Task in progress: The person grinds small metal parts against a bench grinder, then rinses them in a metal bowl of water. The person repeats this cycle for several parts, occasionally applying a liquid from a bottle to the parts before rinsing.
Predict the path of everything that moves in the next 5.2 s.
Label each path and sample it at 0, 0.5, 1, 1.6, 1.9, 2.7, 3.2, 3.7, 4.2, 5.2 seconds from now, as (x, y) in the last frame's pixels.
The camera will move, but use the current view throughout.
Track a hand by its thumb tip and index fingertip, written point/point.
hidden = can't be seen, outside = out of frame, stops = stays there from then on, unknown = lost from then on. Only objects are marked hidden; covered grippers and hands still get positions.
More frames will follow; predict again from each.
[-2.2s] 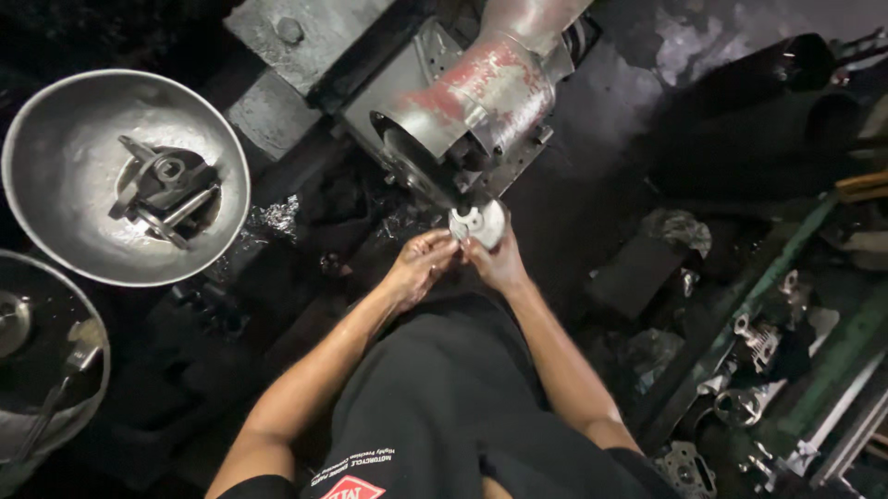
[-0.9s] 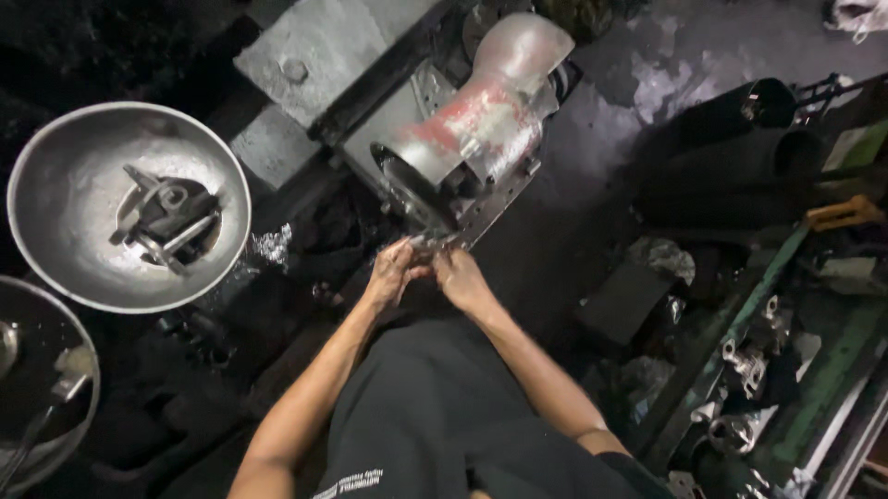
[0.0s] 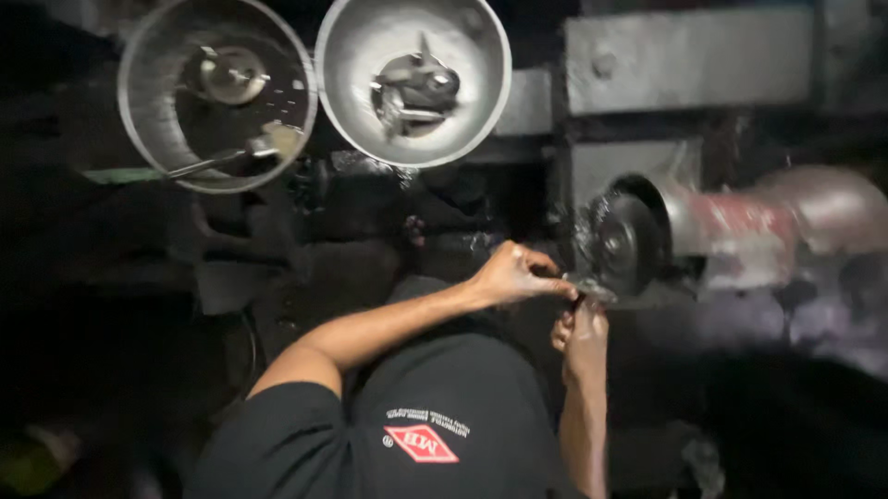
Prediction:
crankshaft half (metal disc with shaft): (590, 291) (497, 249) (471, 214) (425, 127) (419, 118) stops
cleaning brush: (257, 148) (257, 148) (257, 148) (257, 148) (257, 148) (257, 148) (257, 148) (257, 148) (240, 123) (203, 9)
bunch of small metal rings and bearings: hidden hidden hidden hidden hidden hidden (174, 105) (177, 103) (154, 114) (264, 115)
left hand: (573, 290)/(557, 275) (238, 128)/(228, 119) (243, 155)/(243, 139) (189, 140)/(189, 128) (191, 118)/(174, 91) (262, 130)/(257, 110) (201, 108)/(177, 81) (200, 107)/(178, 80) (170, 120)/(147, 100) (259, 142)/(262, 121)
right hand: (588, 296)/(570, 298) (500, 260)/(494, 266) (473, 220)/(466, 227) (421, 125)/(447, 130) (347, 135)/(342, 118) (295, 115)/(299, 111) (247, 83)/(246, 62) (292, 98)/(271, 83) (280, 144)/(260, 106) (282, 111)/(271, 96)

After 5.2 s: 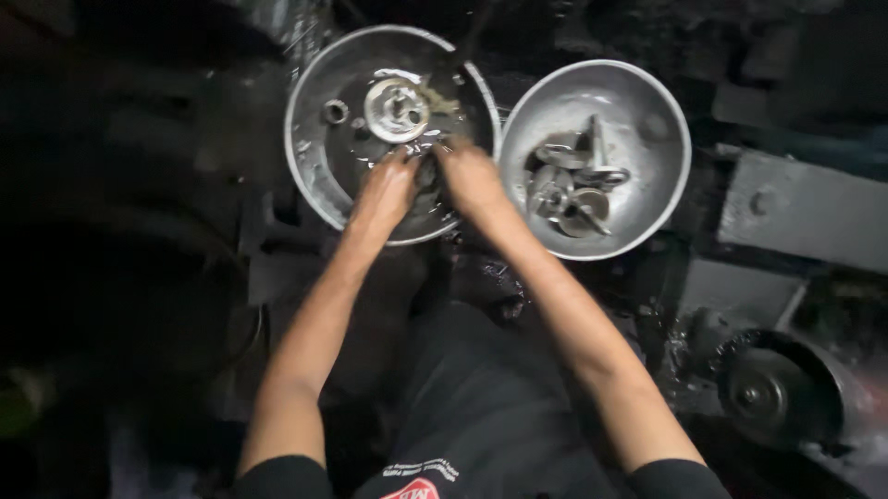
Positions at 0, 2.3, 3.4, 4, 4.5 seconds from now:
bunch of small metal rings and bearings: (423, 157) hidden (465, 146) (498, 164) (530, 194)
left hand: (406, 179)/(415, 159) (446, 156)/(435, 144) (443, 182)/(419, 131) (405, 170)/(386, 133) (455, 168)/(441, 132)
right hand: (447, 160)/(440, 141) (488, 267)/(496, 242) (482, 123)/(464, 124) (512, 135)/(483, 126) (549, 172)/(527, 162)

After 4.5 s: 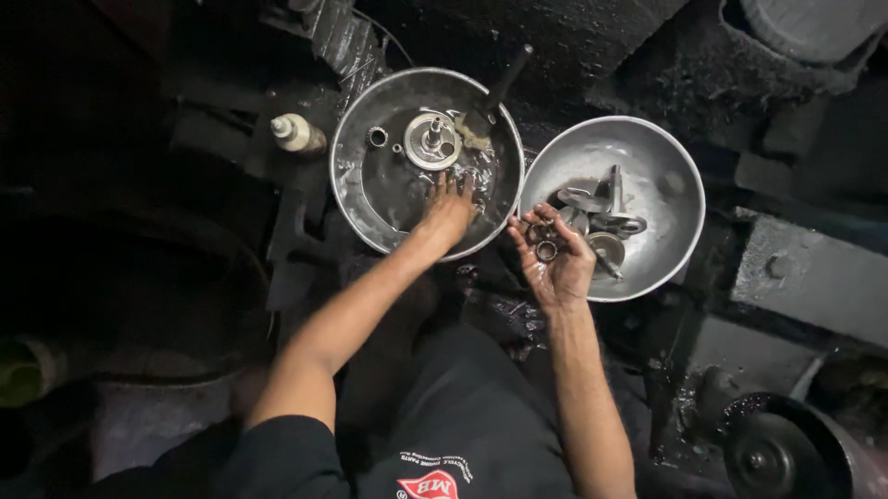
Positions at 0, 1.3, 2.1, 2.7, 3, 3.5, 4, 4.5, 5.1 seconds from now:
crankshaft half (metal disc with shaft): (433, 141) (433, 141) (443, 221) (445, 197) stops
bunch of small metal rings and bearings: (542, 240) (544, 274) (549, 280) (556, 290) (568, 287) (572, 273) (541, 242) (454, 200) (436, 197)
left hand: (474, 209)/(465, 175) (463, 197)/(452, 181) (437, 218)/(451, 212) (442, 155)/(447, 151) (460, 162)/(450, 145) (456, 178)/(464, 167) (429, 190)/(426, 185) (474, 199)/(452, 187) (468, 197)/(454, 181)
right hand: (562, 221)/(542, 210) (560, 257)/(539, 243) (563, 266)/(545, 251) (570, 278)/(553, 262) (599, 270)/(565, 258) (616, 249)/(569, 239) (593, 218)/(534, 190) (495, 182)/(475, 163) (492, 168)/(499, 142)

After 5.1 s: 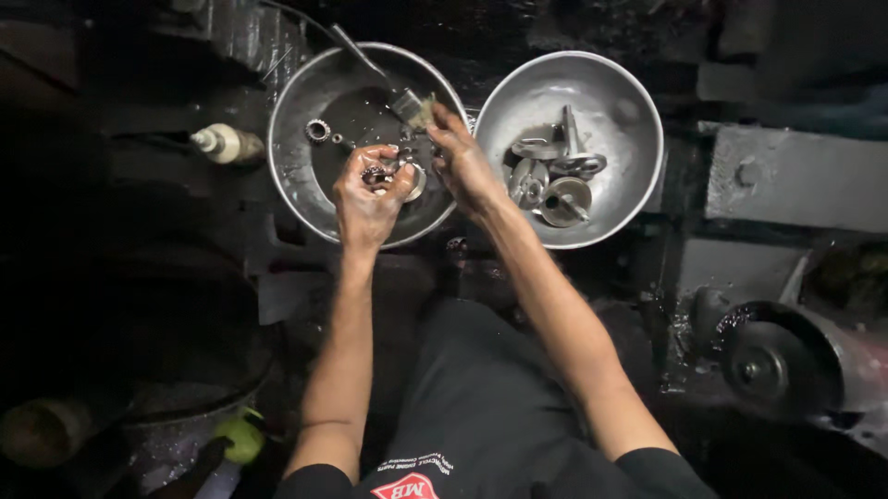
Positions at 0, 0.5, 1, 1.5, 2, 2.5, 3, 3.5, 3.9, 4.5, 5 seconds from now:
bunch of small metal rings and bearings: (379, 176) (495, 199) (626, 342) (699, 410) (720, 405) (728, 408) (731, 410) (726, 408) stops
left hand: (411, 170)/(394, 156) (518, 208)/(513, 187) (644, 363)/(639, 346) (696, 417)/(703, 410) (706, 393)/(709, 393) (716, 398)/(719, 408) (724, 402)/(725, 413) (714, 397)/(716, 408) (717, 399)/(720, 408) (709, 396)/(714, 405) (707, 396)/(711, 407)
right hand: (430, 134)/(436, 105) (513, 201)/(509, 184) (651, 360)/(650, 347) (699, 416)/(703, 407) (732, 407)/(753, 405) (739, 409)/(757, 407) (733, 406)/(749, 404) (733, 409)/(751, 406) (733, 407)/(748, 404) stops

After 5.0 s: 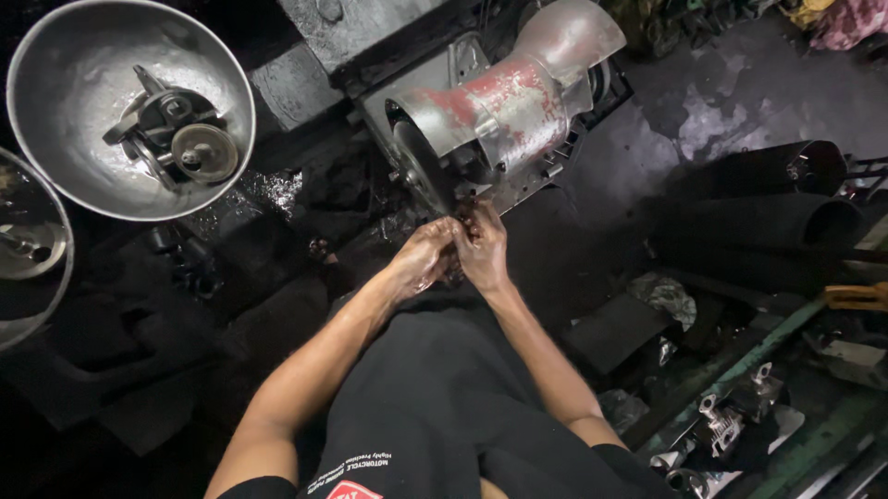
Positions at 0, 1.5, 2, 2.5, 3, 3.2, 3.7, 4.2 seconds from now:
bunch of small metal rings and bearings: (458, 223) (449, 237) (447, 220) (450, 219) (449, 222) (446, 227) (434, 226) (426, 219)
left hand: (451, 227)/(458, 233) (447, 244)/(451, 236) (443, 219)/(450, 221) (443, 221)/(456, 227) (443, 223)/(456, 229) (446, 234)/(449, 227) (432, 231)/(429, 219) (428, 217)/(421, 209)
right hand: (454, 221)/(460, 211) (457, 241)/(459, 229) (453, 217)/(462, 210) (454, 216)/(464, 208) (451, 220)/(459, 212) (454, 230)/(459, 222) (447, 231)/(447, 220) (436, 221)/(428, 218)

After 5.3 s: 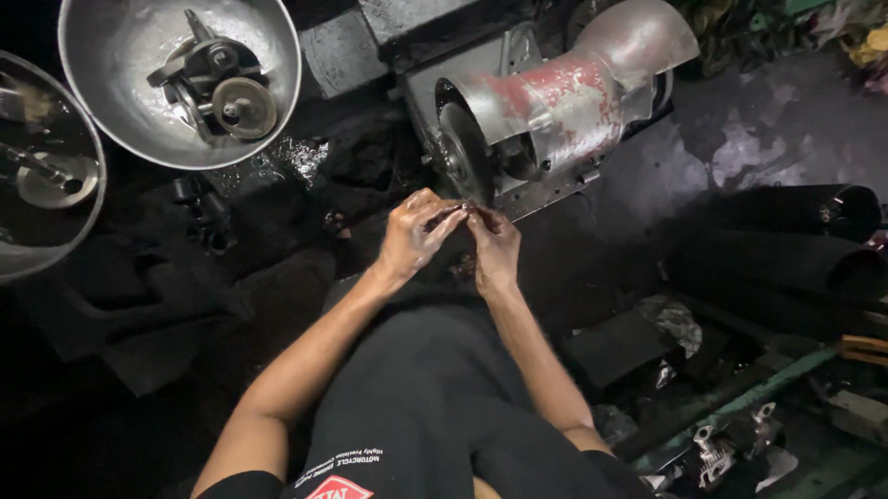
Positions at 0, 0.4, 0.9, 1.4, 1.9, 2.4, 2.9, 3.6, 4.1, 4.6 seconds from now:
left hand: (460, 216)/(456, 204) (452, 207)/(448, 197) (447, 210)/(443, 194) (456, 214)/(452, 203) (451, 203)/(446, 195) (448, 212)/(446, 195) (460, 218)/(454, 209) (458, 210)/(455, 199) (445, 201)/(442, 190) (444, 214)/(443, 199)
right hand: (469, 217)/(467, 210) (462, 213)/(458, 205) (458, 211)/(456, 204) (467, 216)/(464, 207) (458, 210)/(456, 202) (460, 211)/(460, 204) (471, 218)/(469, 212) (471, 215)/(470, 210) (458, 208)/(452, 198) (459, 212)/(455, 205)

